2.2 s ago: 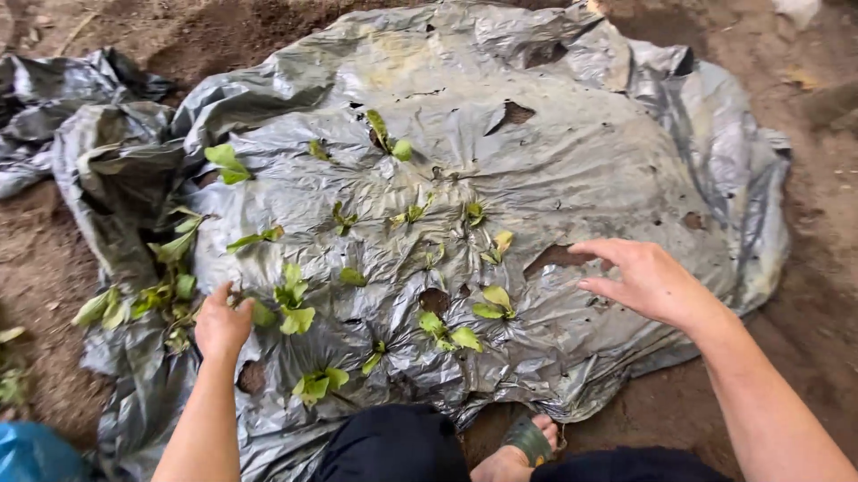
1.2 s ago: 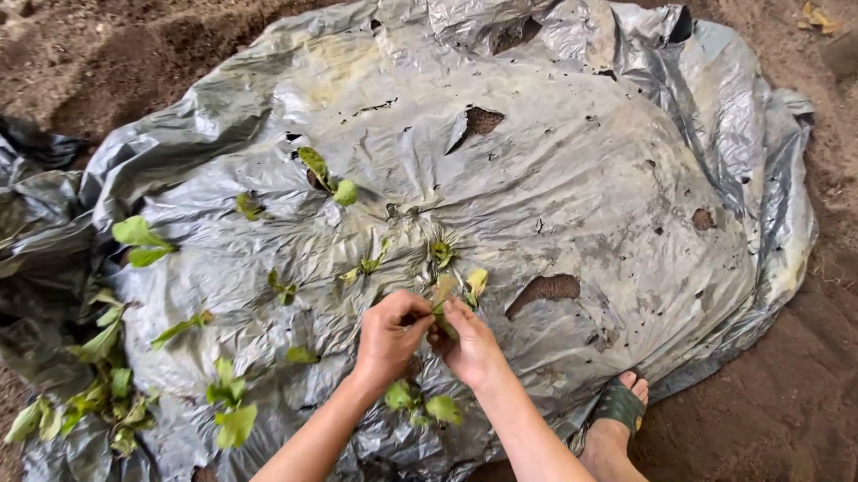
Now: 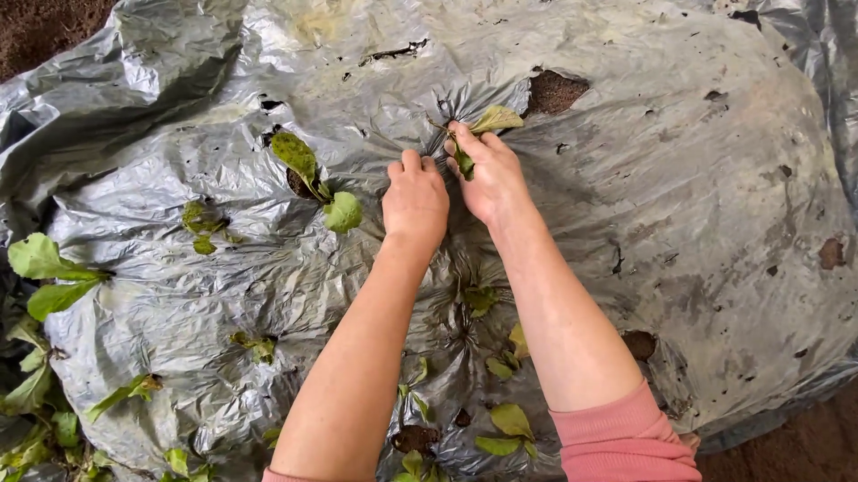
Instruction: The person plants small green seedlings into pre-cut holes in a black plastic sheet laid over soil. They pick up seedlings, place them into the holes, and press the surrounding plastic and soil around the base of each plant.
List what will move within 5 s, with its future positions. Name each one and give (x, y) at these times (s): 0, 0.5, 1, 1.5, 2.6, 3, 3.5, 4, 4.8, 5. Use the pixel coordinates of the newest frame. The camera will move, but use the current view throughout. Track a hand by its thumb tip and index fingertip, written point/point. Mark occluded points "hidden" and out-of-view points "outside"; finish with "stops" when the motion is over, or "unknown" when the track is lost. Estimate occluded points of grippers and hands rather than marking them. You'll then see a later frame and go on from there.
seedling with a long yellowish leaf and a green leaf: (476, 135) (478, 137) (493, 136) (438, 134) (430, 140) (451, 167) stops
left hand: (433, 182)/(424, 174) (438, 165)/(427, 169) (408, 187)/(416, 158) (414, 187)/(417, 139) (413, 193)/(408, 122) (202, 402)/(208, 385) outside (76, 458)/(43, 448) (42, 474)/(29, 457) (45, 480)/(36, 449)
right hand: (457, 124)/(464, 129) (456, 124)/(462, 131) (470, 129)/(477, 133) (438, 154)/(446, 150) (443, 171)/(450, 126) (547, 335)/(558, 307) (539, 428)/(539, 401) (524, 453)/(524, 426) (503, 458)/(504, 429) (509, 467)/(510, 439)

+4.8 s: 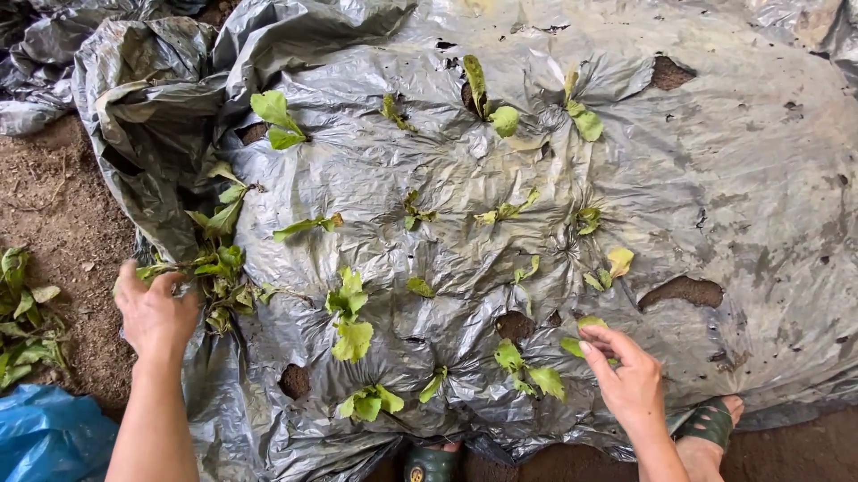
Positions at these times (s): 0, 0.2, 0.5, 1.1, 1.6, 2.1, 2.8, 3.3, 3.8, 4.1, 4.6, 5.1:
seedling with long pointed leaves: (225, 206) (225, 206) (225, 206) (225, 206) (225, 206) (260, 230) (800, 276) (749, 293) (731, 299) (741, 305) (731, 303) (741, 325)
bunch of loose green seedlings: (224, 280) (224, 280) (224, 280) (262, 319) (246, 323) stops
left hand: (193, 294)/(183, 280) (192, 301)/(185, 279) (244, 325)/(245, 308) (243, 328)/(245, 317) (259, 237)/(244, 209) (260, 256)/(262, 244) (714, 401)/outside (626, 376)/(636, 356) (643, 363)/(654, 342) (645, 363)/(654, 343) (647, 356)/(642, 349) (647, 356)/(644, 350)
right hand: (584, 349)/(586, 329) (588, 358)/(591, 338) (583, 353)/(587, 333) (581, 355)/(584, 334) (584, 358)/(587, 337) (553, 345)/(551, 322) outside (724, 309)/(713, 311) (710, 314)/(701, 319) (715, 316)/(710, 321) (706, 315)/(699, 318) (707, 333)/(698, 339)

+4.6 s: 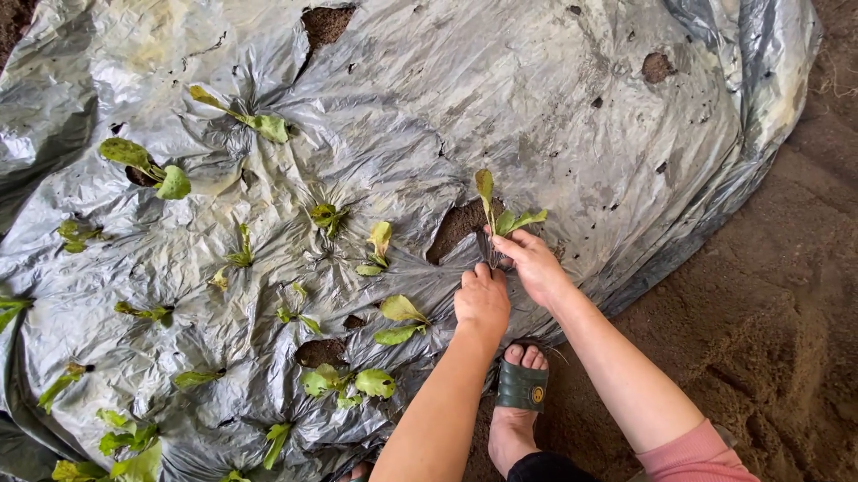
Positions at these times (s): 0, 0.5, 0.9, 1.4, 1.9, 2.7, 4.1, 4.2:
seedling with long pointed leaves: (500, 216) (529, 228) (533, 255) (531, 284) (514, 290) (530, 264) (507, 293) (505, 292)
left hand: (497, 289)/(496, 283) (490, 292)/(492, 285) (483, 322)/(489, 292) (484, 320)/(491, 294) (486, 321)/(491, 302) (491, 301)/(493, 280) (480, 301)/(487, 283) (479, 305)/(487, 286)
right hand: (491, 237)/(493, 240) (509, 251)/(512, 257) (514, 270)/(524, 257) (506, 275)/(509, 273) (504, 282)/(504, 281) (506, 260)/(510, 262) (491, 281)/(500, 275) (496, 276)/(498, 276)

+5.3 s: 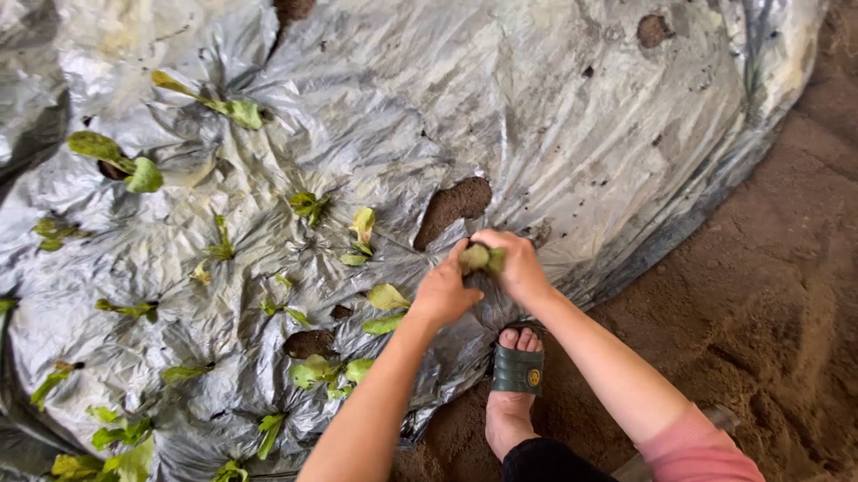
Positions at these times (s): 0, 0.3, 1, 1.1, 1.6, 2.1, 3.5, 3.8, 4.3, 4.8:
seedling with a round leaf and a narrow leaf: hidden hidden hidden outside outside (308, 291) (452, 91) (431, 128) (447, 124) (445, 118)
small thin wilted seedling: hidden hidden hidden hidden hidden hidden (429, 154) (415, 165) (418, 153) (418, 157)
left hand: (480, 300)/(462, 243) (323, 318)/(321, 302) outside outside outside (293, 304)/(308, 307) (439, 236)/(441, 211) (410, 224)/(417, 203) (410, 225)/(423, 190) (419, 213)/(425, 194)
right hand: (470, 260)/(471, 253) (505, 268)/(514, 216) (516, 290)/(514, 265) (515, 291)/(511, 267) (519, 287)/(514, 261) (420, 352)/(413, 349) (441, 109)/(453, 97) (418, 149)/(424, 140) (432, 141)/(439, 137) (430, 136)/(435, 128)

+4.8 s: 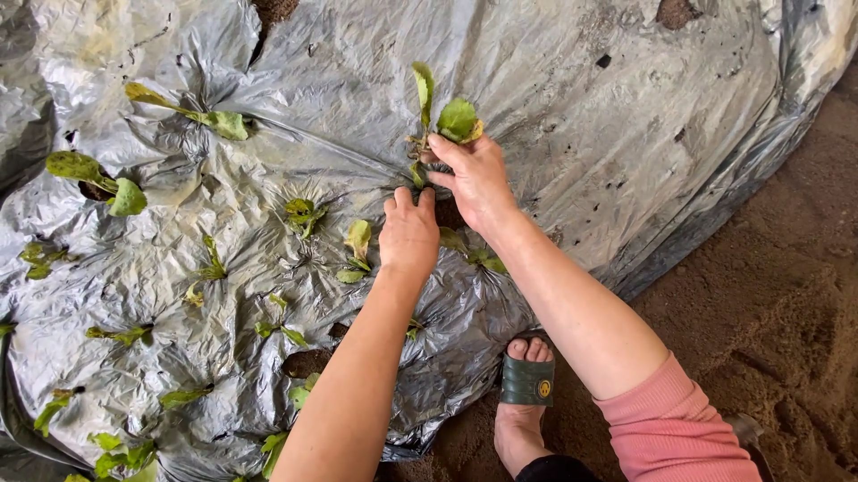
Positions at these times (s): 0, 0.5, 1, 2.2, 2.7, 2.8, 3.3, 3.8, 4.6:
seedling with a round leaf and a narrow leaf: (444, 116) (454, 85) (450, 89) (470, 124) (463, 112) (464, 108) (461, 109) (451, 116) (443, 137)
left hand: (422, 217)/(426, 196) (423, 222)/(427, 194) (430, 216)/(428, 198) (411, 234)/(424, 211) (414, 238)/(428, 217) (410, 237)/(424, 206) (420, 229)/(435, 194) (420, 232)/(447, 200) (424, 222)/(434, 190)
right hand: (428, 138)/(433, 128) (444, 97)/(442, 97) (442, 99)/(440, 89) (455, 146)/(460, 142) (446, 134)/(450, 130) (446, 129)/(449, 127) (442, 127)/(446, 124) (437, 133)/(441, 130) (442, 150)/(452, 140)

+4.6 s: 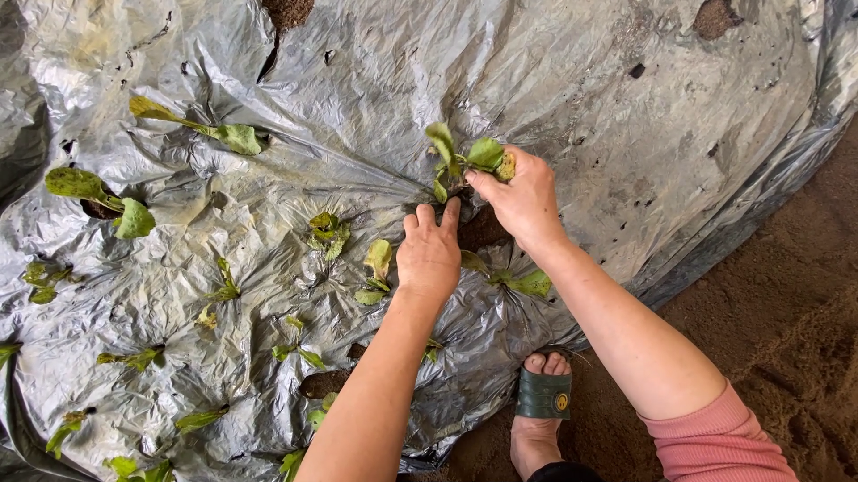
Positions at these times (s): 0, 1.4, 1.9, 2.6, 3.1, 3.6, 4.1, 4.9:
seedling with a round leaf and a narrow leaf: (469, 155) (447, 201) (433, 196) (439, 193) stops
small thin wilted seedling: (442, 175) (447, 156) (447, 156) (450, 155) (446, 104) (408, 57) (406, 62) (399, 76)
left hand: (443, 238)/(453, 204) (439, 252)/(453, 221) (442, 252)/(453, 219) (429, 268)/(425, 260) (314, 275)/(310, 253) (367, 175)/(377, 139) (324, 148)/(340, 122) (384, 177)/(395, 157)
right hand: (468, 169)/(478, 158) (465, 208)/(454, 190) (465, 209)/(466, 204) (485, 180)/(471, 155) (465, 118)/(472, 111) (396, 67)/(392, 73) (395, 71)/(394, 86) (388, 84)/(393, 94)

